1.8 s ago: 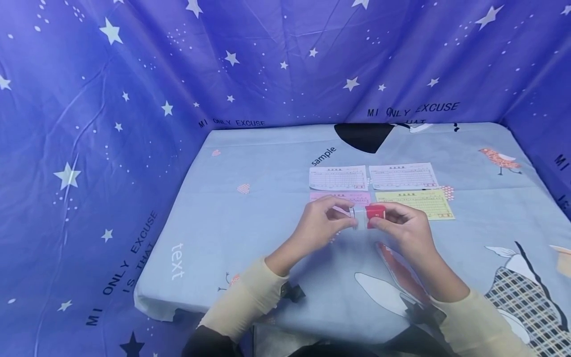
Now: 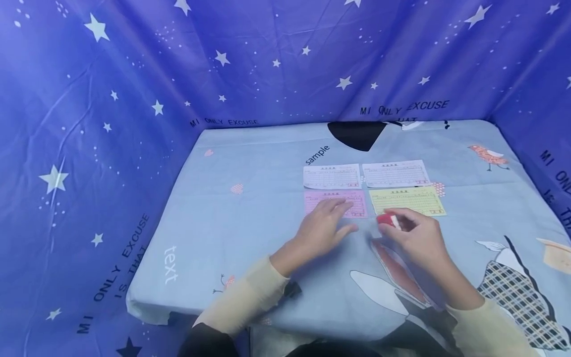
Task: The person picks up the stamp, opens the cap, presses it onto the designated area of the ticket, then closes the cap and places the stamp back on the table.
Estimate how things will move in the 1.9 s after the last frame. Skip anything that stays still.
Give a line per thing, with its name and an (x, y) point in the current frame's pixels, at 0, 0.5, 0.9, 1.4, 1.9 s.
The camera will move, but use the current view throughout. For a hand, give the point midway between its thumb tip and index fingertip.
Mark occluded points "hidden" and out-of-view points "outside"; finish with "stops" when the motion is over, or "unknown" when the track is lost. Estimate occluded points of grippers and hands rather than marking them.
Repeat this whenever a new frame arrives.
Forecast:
red stamp: (387, 220) (410, 227) (411, 226) (409, 225) hidden
left hand: (360, 217) (353, 237) (353, 244) (355, 258) unknown
right hand: (387, 219) (412, 223) stops

